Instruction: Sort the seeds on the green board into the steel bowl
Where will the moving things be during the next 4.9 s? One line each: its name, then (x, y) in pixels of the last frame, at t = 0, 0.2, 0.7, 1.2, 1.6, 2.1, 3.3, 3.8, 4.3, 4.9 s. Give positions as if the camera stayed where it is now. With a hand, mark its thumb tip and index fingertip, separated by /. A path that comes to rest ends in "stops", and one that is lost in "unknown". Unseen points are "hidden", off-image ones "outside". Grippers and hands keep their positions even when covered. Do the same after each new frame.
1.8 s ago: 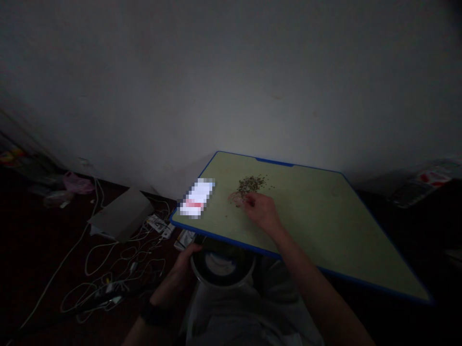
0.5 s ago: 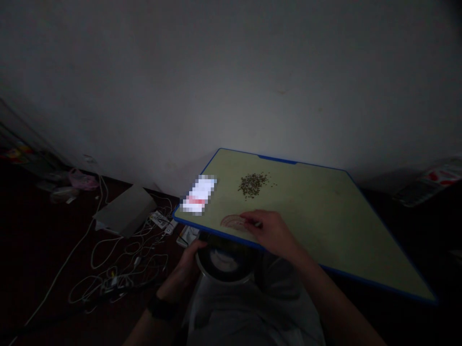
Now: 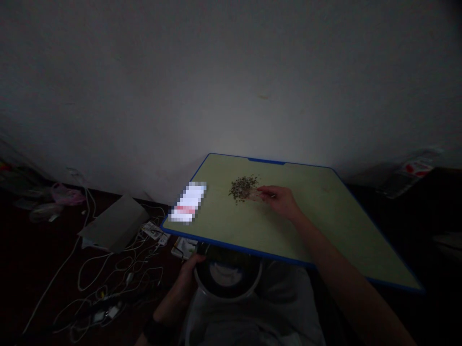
right hand: (262, 196)/(256, 191) (262, 196)/(256, 192) (262, 198)/(256, 193) (262, 196)/(255, 191) (262, 196)/(256, 192) (259, 200)/(253, 197) (255, 200)/(249, 197) (260, 197)/(253, 193) (258, 199)/(252, 195) (256, 200)/(251, 196)

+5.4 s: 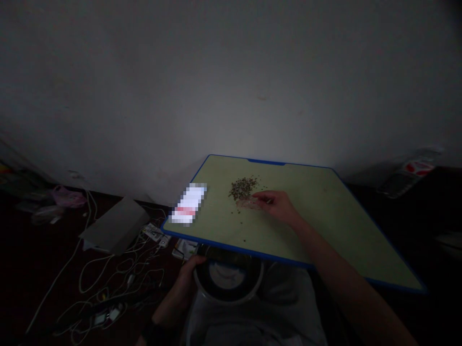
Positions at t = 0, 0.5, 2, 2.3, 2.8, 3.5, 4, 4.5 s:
clear pink plastic protractor: (249, 204) (249, 207) (249, 209) (249, 211) (246, 212) (244, 216) (244, 217) (241, 221)
right hand: (257, 202)/(251, 198) (256, 204)/(250, 202) (259, 208)/(253, 205) (259, 210)/(253, 207) (256, 214)/(253, 211) (252, 218)/(253, 214) (253, 218)/(254, 214) (252, 222)/(249, 218)

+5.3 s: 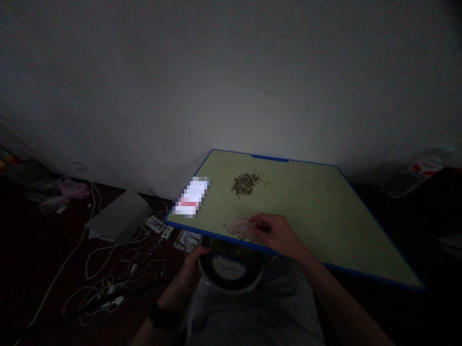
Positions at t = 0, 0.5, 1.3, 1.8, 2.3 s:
clear pink plastic protractor: (243, 229) (240, 231) (236, 225) (236, 231) (253, 197)
right hand: (253, 230)/(248, 224) (249, 231)/(243, 226) (246, 224)/(239, 220) (246, 230)/(239, 226) (262, 198)/(255, 194)

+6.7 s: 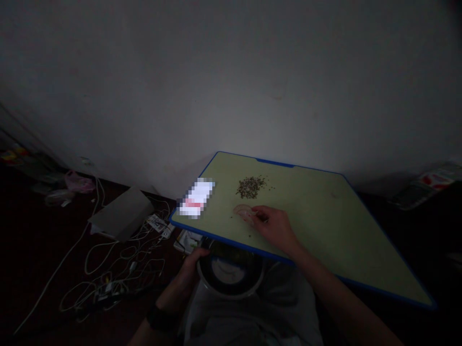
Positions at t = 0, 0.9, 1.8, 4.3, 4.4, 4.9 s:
clear pink plastic protractor: (245, 213) (242, 216) (242, 225) (254, 202) (256, 201) (273, 195)
left hand: (211, 251)/(213, 254) (210, 250)/(214, 255) (210, 250)/(214, 255) (208, 252)/(208, 252) (207, 252)/(208, 252) (205, 236)/(208, 235)
right hand: (252, 216)/(249, 212) (248, 218)/(246, 216) (254, 225)/(246, 219) (262, 206)/(261, 202) (264, 204)/(263, 201) (278, 198)/(279, 195)

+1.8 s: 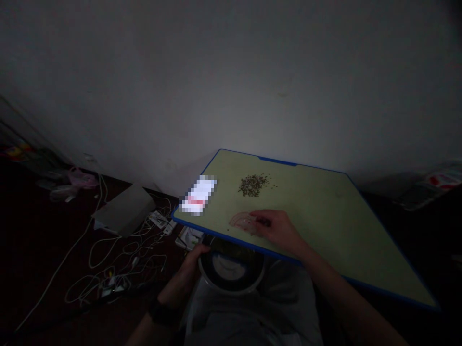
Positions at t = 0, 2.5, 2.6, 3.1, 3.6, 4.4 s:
clear pink plastic protractor: (243, 223) (256, 200) (258, 199) (274, 193) (263, 194) (269, 196)
left hand: (211, 247)/(216, 251) (209, 249)/(210, 249) (208, 249)/(209, 248) (206, 233)/(209, 232) (204, 239)/(209, 235) (216, 250)/(218, 251)
right hand: (255, 222)/(247, 217) (263, 204)/(262, 200) (265, 203)/(265, 199) (280, 196)/(280, 194) (268, 195)/(266, 193) (279, 201)/(277, 197)

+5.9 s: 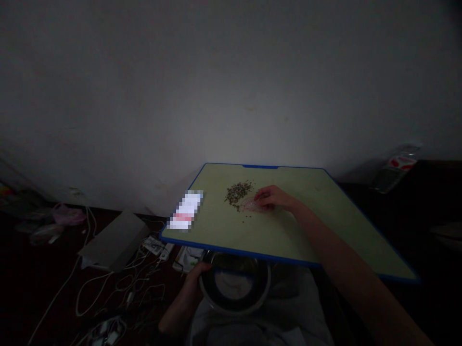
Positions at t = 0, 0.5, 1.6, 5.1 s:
clear pink plastic protractor: (250, 205) (249, 206) (243, 212) (226, 238)
right hand: (257, 205)/(256, 202) (256, 205)/(255, 202) (250, 210)/(246, 207) (233, 239)/(224, 231)

